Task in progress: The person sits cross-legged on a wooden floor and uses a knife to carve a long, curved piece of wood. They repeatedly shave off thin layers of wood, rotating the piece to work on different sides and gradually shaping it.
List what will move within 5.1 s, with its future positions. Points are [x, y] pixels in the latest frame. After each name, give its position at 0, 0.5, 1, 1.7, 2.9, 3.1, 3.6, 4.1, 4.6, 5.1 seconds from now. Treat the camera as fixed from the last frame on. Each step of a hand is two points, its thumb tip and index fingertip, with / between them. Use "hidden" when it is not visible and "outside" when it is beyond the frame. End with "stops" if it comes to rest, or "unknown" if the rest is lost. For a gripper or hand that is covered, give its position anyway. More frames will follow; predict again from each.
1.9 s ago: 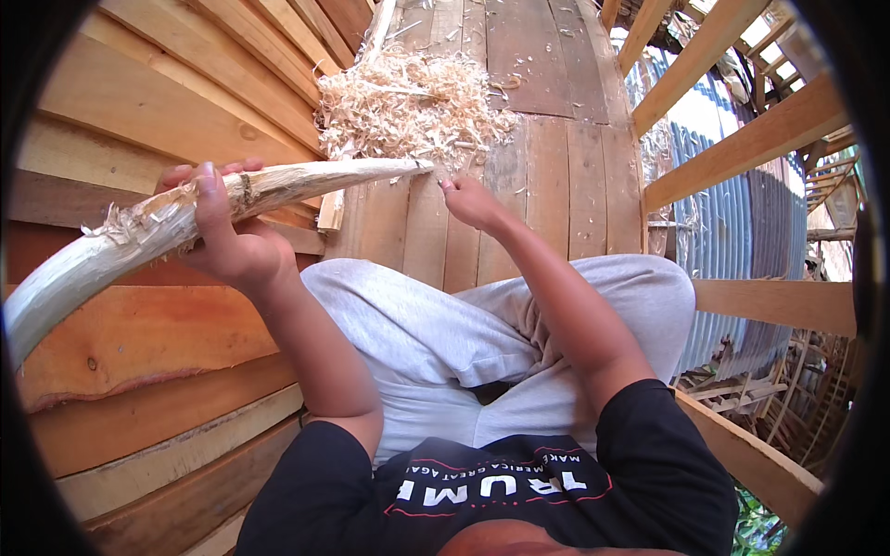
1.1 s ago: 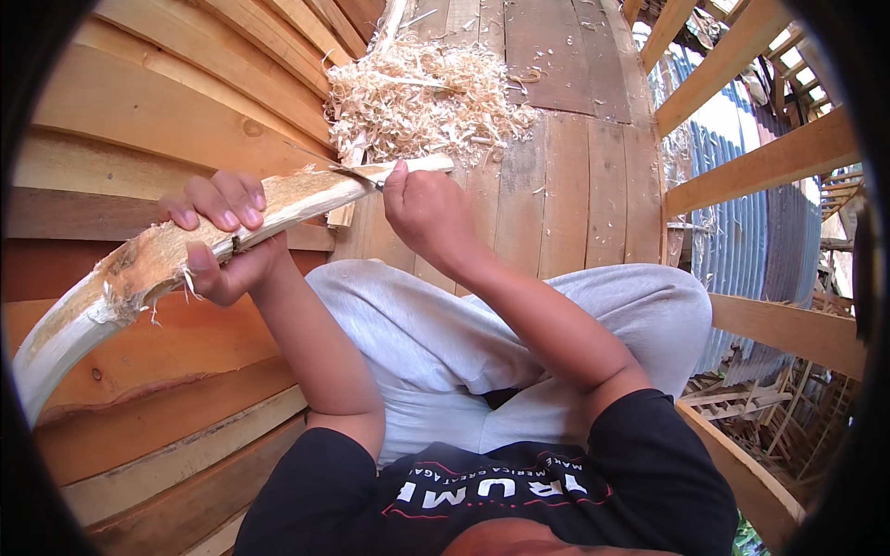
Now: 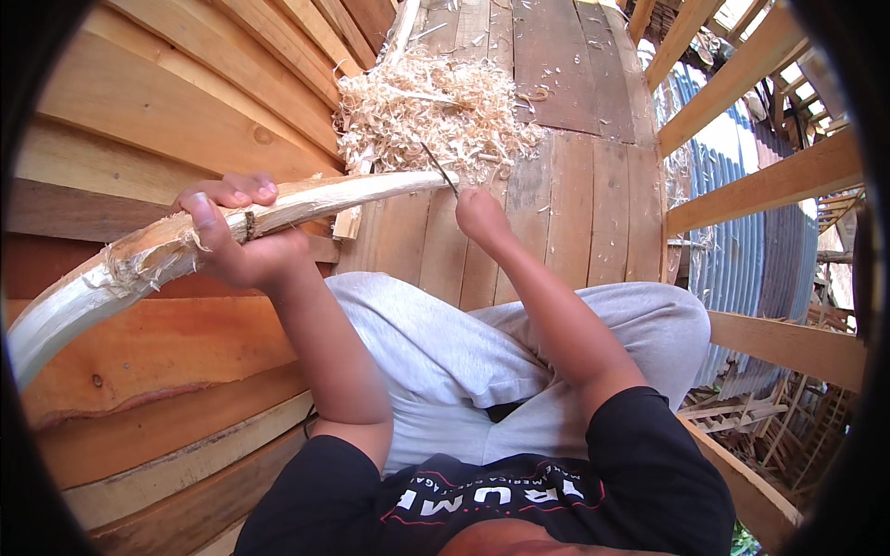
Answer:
long curved piece of wood: [242, 222] [245, 231] [257, 193] [268, 97] [250, 130] [254, 148] [315, 171] [292, 162] [302, 171] [289, 178]
carving knife: [452, 188] [462, 188] [503, 202] [465, 159] [472, 171] [458, 174] [498, 186] [473, 179] [466, 182] [451, 181]
left hand: [197, 199]/[212, 204] [268, 183]/[245, 190] [321, 142]/[279, 144] [331, 54]/[284, 58] [270, 105]/[249, 97] [286, 118]/[272, 111] [288, 136]/[292, 138] [251, 122]/[279, 138] [261, 137]/[285, 146] [246, 144]/[274, 158]
right hand: [469, 182]/[468, 207] [471, 181]/[481, 210] [510, 202]/[504, 238] [488, 172]/[486, 187] [489, 171]/[488, 207] [471, 168]/[472, 201] [508, 178]/[505, 204] [491, 179]/[489, 211] [482, 177]/[483, 207] [473, 178]/[475, 211]

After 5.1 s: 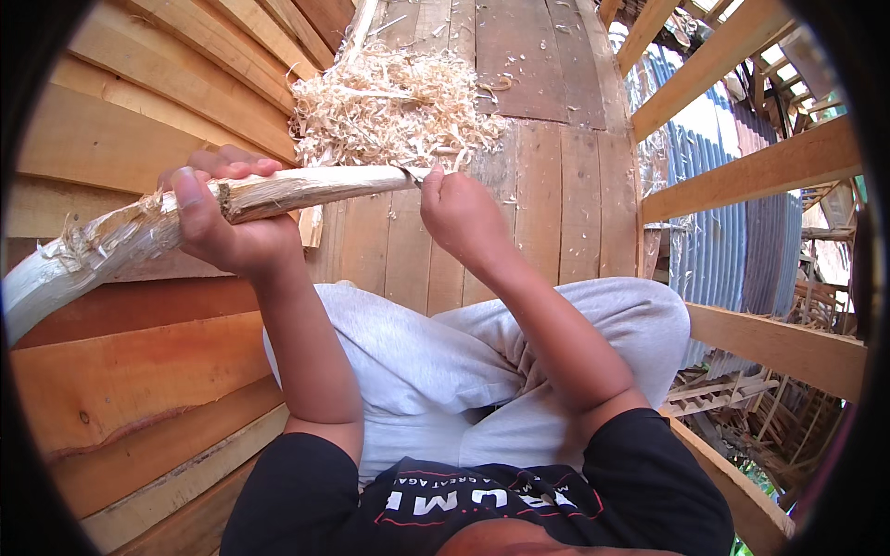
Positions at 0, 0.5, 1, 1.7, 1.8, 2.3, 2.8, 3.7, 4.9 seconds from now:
long curved piece of wood: [225, 202] [233, 204] [231, 206] [238, 201] [240, 199] [230, 178] [209, 184] [228, 186] [215, 199]
carving knife: [413, 178] [407, 178] [410, 179] [455, 180] [422, 178] [442, 169] [441, 167] [409, 166] [446, 180]
left hand: [176, 173]/[210, 180] [188, 182]/[210, 188] [181, 187]/[214, 183] [197, 180]/[215, 174] [201, 177]/[218, 177] [191, 147]/[211, 149] [230, 142]/[221, 144] [189, 156]/[223, 157] [170, 183]/[204, 183]
right hand: [435, 174]/[440, 209] [439, 171]/[443, 204] [438, 177]/[442, 205] [470, 178]/[470, 205] [436, 172]/[443, 204] [452, 175]/[458, 203] [447, 174]/[456, 198] [427, 178]/[437, 198] [455, 195]/[464, 212]

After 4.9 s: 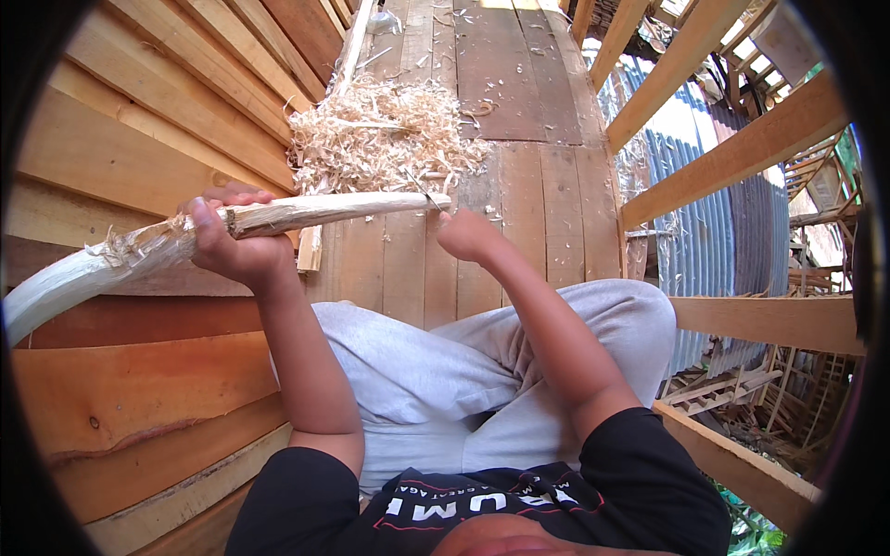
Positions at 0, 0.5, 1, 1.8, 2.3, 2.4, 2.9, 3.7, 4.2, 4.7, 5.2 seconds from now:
long curved piece of wood: [232, 221] [251, 218] [244, 220] [254, 225] [253, 222] [247, 217] [268, 219] [183, 280] [176, 285] [171, 288] [169, 289]
carving knife: [435, 204] [445, 212] [448, 216] [454, 209] [457, 211] [462, 220] [461, 221] [455, 209] [542, 216] [525, 173] [497, 187]
left hand: [193, 205]/[221, 207] [217, 196]/[229, 197] [212, 198]/[225, 201] [219, 203]/[235, 206] [220, 199]/[232, 201] [215, 195]/[227, 198] [232, 193]/[242, 193] [140, 270]/[159, 263] [138, 266]/[161, 266] [130, 276]/[151, 272] [128, 282]/[150, 273]
right hand: [444, 218]/[453, 233] [449, 222]/[460, 239] [456, 231]/[462, 244] [455, 216]/[463, 223] [462, 226]/[469, 237] [471, 240]/[474, 250] [465, 231]/[478, 249] [469, 219]/[476, 221] [564, 200]/[556, 194] [544, 174]/[540, 169] [519, 187]/[513, 180]

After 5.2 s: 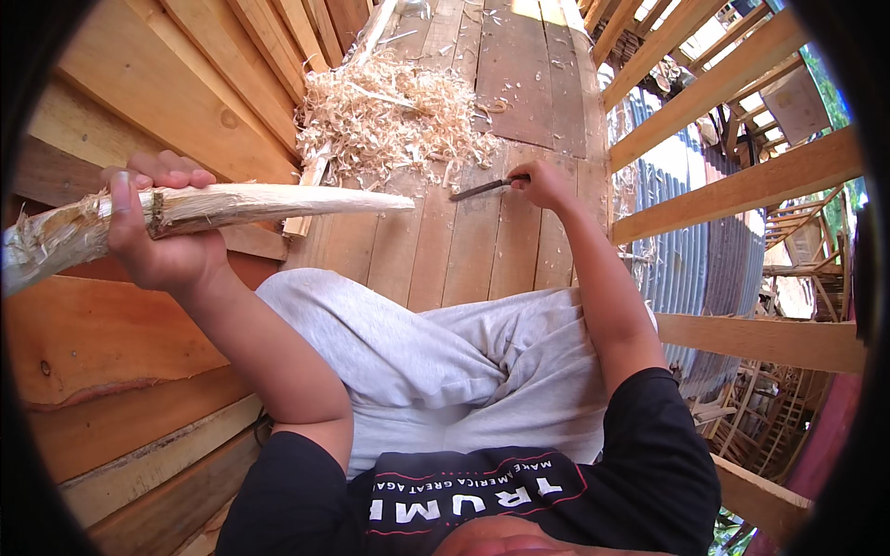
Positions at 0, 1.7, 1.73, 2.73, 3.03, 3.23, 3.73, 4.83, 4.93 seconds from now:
long curved piece of wood: [160, 213] [137, 217] [139, 217] [171, 188] [193, 169] [215, 160] [235, 143] [224, 153] [220, 157]
carving knife: [495, 183] [593, 241] [593, 241] [468, 209] [492, 174] [481, 188] [478, 225] [459, 177] [460, 187]
left hand: [114, 194]/[141, 190] [101, 194]/[124, 193] [102, 193]/[125, 192] [204, 144]/[199, 154] [247, 134]/[234, 137] [267, 130]/[247, 122] [275, 121]/[262, 123] [252, 174]/[233, 103] [257, 177]/[240, 102]
right hand: [518, 186]/[512, 179] [551, 542]/[538, 516] [562, 545]/[548, 519] [486, 209]/[487, 200] [499, 195]/[502, 187] [498, 191]/[505, 202] [493, 230]/[495, 238] [463, 195]/[472, 196] [461, 197]/[469, 198]

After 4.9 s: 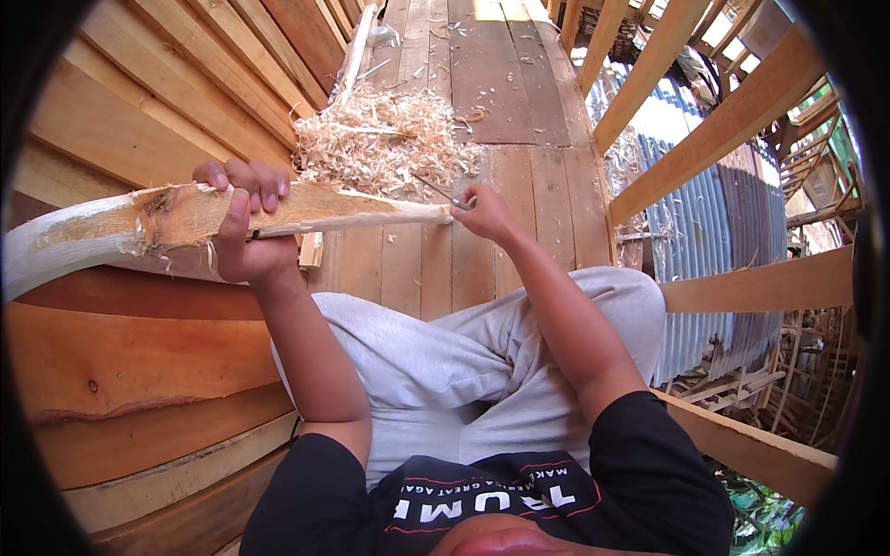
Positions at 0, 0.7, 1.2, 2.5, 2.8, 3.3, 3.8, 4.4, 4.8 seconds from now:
long curved piece of wood: [217, 213] [223, 210] [239, 205] [206, 206] [255, 203] [259, 206] [227, 192] [247, 185] [249, 180]
carving knife: [451, 199] [440, 202] [429, 196] [396, 196] [457, 201] [449, 195] [454, 198] [427, 193] [454, 199]
left hand: [246, 223]/[224, 171] [243, 203]/[228, 177] [267, 202]/[245, 173] [232, 194]/[217, 178] [301, 199]/[277, 162] [303, 201]/[275, 157] [239, 164]/[258, 157] [274, 149]/[284, 163] [276, 145]/[281, 157]
right hand: [453, 208]/[463, 207] [445, 198]/[445, 227] [443, 194]/[443, 215] [413, 207]/[423, 225] [454, 203]/[459, 216] [458, 205]/[467, 231] [455, 199]/[454, 226] [444, 193]/[443, 217] [463, 200]/[463, 224]

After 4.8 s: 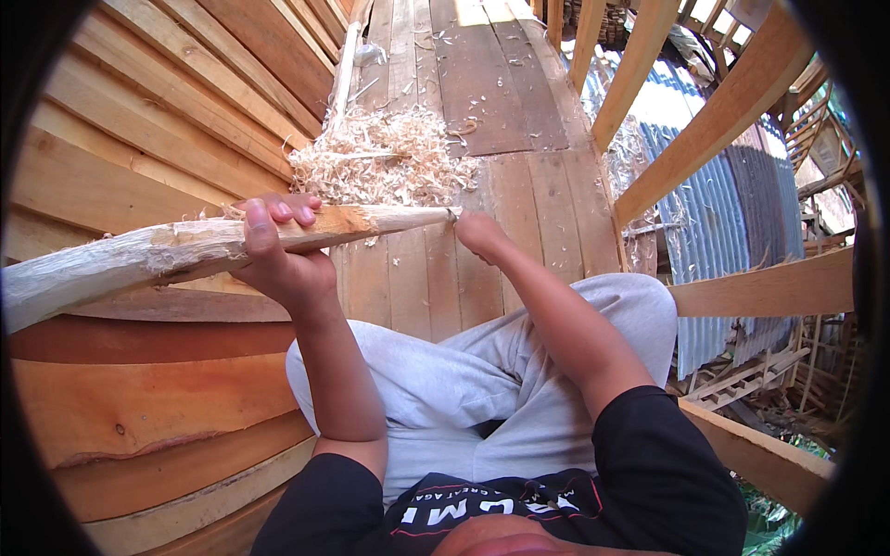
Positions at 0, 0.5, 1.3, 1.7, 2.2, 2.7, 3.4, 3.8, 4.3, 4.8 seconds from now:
long curved piece of wood: [232, 242] [203, 245] [212, 254] [216, 253] [215, 250] [219, 253] [227, 261] [227, 259] stops
carving knife: [453, 217] [413, 215] [410, 219] [410, 217] [431, 215] [446, 218] [406, 227] [423, 221] [399, 224] [409, 218]
left hand: [251, 206]/[261, 213] [209, 211]/[222, 218] [221, 215]/[236, 226] [225, 219]/[240, 228] [223, 216]/[241, 223] [228, 230]/[241, 224] [236, 237]/[246, 233] [240, 235]/[250, 231] [226, 225]/[245, 229] [229, 220]/[247, 223]
right hand: [463, 217]/[466, 241] [431, 216]/[433, 235] [426, 217]/[429, 239] [427, 215]/[436, 241] [442, 214]/[447, 239] [455, 218]/[460, 241] [427, 218]/[437, 236] [442, 219]/[448, 236] [424, 214]/[433, 240] [429, 214]/[438, 233]

